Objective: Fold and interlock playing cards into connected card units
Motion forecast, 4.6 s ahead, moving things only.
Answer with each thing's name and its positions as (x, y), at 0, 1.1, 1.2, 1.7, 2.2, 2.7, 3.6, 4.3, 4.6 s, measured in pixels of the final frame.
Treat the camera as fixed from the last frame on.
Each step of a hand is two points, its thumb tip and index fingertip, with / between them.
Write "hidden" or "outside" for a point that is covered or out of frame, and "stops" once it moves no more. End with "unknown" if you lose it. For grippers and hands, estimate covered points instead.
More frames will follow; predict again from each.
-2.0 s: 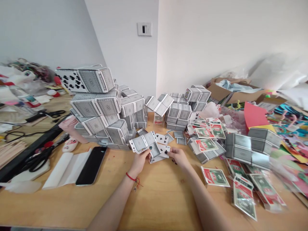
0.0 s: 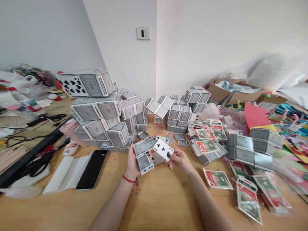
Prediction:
interlocked folded card unit: (144, 153) (145, 153) (146, 154) (148, 155) (151, 154) (156, 158) (157, 160) stops
three of clubs card: (164, 150) (162, 158) (163, 158) (164, 155) (167, 154) stops
left hand: (136, 144)/(145, 142) (136, 144)/(145, 140) (137, 144)/(146, 140) (140, 143)/(148, 138) (141, 144)/(148, 141) (152, 153)/(150, 142) (154, 156)/(149, 146) stops
right hand: (169, 156)/(171, 155) (168, 156)/(168, 161) (169, 155)/(170, 160) (170, 152)/(171, 158) (172, 150)/(173, 156) (173, 149)/(174, 155) (169, 152)/(171, 153) stops

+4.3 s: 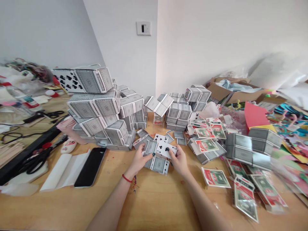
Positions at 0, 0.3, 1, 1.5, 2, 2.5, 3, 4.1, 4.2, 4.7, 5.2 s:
interlocked folded card unit: (156, 158) (156, 159) (155, 159) (153, 161) (153, 162) (155, 163) (156, 163) (155, 165) (155, 165) (157, 166) (158, 167)
three of clubs card: (166, 150) (165, 150) (163, 153) (161, 154) (161, 154) (162, 155) (162, 155) (162, 156) stops
left hand: (153, 154)/(149, 145) (153, 154)/(149, 145) (150, 152)/(148, 146) (153, 154)/(149, 145) (152, 154)/(150, 147) (153, 155)/(150, 148) (154, 155)/(151, 148) (152, 154)/(152, 148) (152, 154)/(151, 149) (154, 156)/(153, 150) (155, 156)/(155, 148)
right hand: (169, 150)/(171, 152) (168, 150)/(170, 153) (167, 152)/(168, 154) (165, 154)/(166, 155) (165, 154)/(166, 155) (166, 154)/(166, 156) (166, 154)/(166, 156) (166, 155)/(166, 159) (165, 156)/(166, 160) (163, 156)/(164, 160) (162, 157)/(164, 161)

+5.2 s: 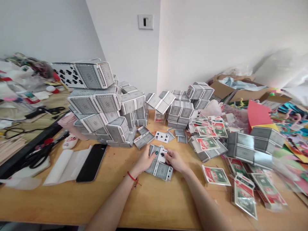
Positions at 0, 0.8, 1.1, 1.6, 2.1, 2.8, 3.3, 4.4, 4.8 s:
interlocked folded card unit: (159, 164) (158, 163) (161, 166) (163, 167) (161, 170) (161, 171) (157, 153) (147, 132) (158, 148)
left hand: (155, 153)/(155, 146) (155, 151)/(155, 147) (158, 153)/(159, 150) (161, 160)/(159, 152) (161, 162)/(162, 151) (163, 160)/(163, 153) (149, 144)/(148, 140) (140, 150)/(143, 152) (144, 147)/(140, 137)
right hand: (163, 154)/(165, 158) (165, 155)/(167, 162) (162, 155)/(163, 158) (160, 154)/(162, 157) (164, 155)/(165, 160) (161, 156)/(164, 161) (171, 148)/(164, 146) (158, 137)/(156, 132) (167, 137)/(159, 139)

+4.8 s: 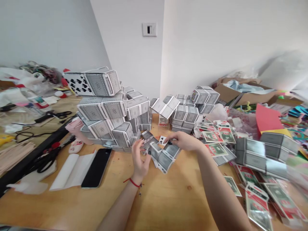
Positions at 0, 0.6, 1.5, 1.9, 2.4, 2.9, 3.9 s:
interlocked folded card unit: (164, 155) (157, 148) (149, 140) stops
two of clubs card: (162, 159) (162, 159) (162, 159) (165, 157) (169, 156) (165, 155) (171, 149)
five of clubs card: (163, 140) (163, 140) (163, 140) (163, 140) (163, 140) (163, 140) (160, 151)
left hand: (149, 153)/(145, 142) (141, 146)/(139, 140) (144, 149)/(146, 143) (163, 165)/(164, 154) (163, 164)/(162, 151) (162, 158)/(160, 156) (160, 155)/(158, 148)

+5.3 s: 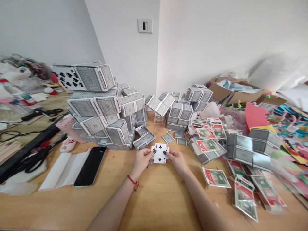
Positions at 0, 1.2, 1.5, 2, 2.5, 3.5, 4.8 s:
five of clubs card: (154, 154) (166, 154) stops
right hand: (166, 153)/(162, 152) (165, 155)/(164, 156) (165, 155)/(164, 156) (162, 157)/(164, 159) (163, 155)/(159, 155) (166, 151)/(163, 151) (167, 153)/(163, 154)

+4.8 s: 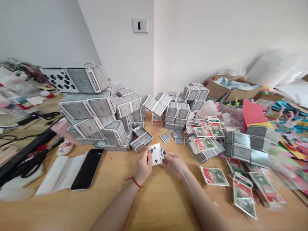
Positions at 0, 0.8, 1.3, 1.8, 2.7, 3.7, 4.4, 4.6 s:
two of clubs card: (155, 155) (160, 159) (159, 156) (159, 156) (159, 158) (159, 162) (155, 159) (154, 160)
five of clubs card: (162, 154) (151, 155) (153, 155) (154, 155) (154, 156) (158, 153) stops
left hand: (150, 154)/(151, 159) (155, 155)/(157, 149) (153, 153)/(153, 147) (153, 154)/(153, 148) (154, 153)/(153, 150) (153, 156)/(156, 156) (155, 152)/(156, 151) (153, 152)/(154, 153)
right hand: (165, 154)/(160, 155) (164, 152)/(163, 153) (164, 152)/(162, 146) (164, 152)/(162, 148) (164, 151)/(162, 150) (165, 151)/(161, 155) (159, 156)/(158, 156) (158, 157)/(157, 158)

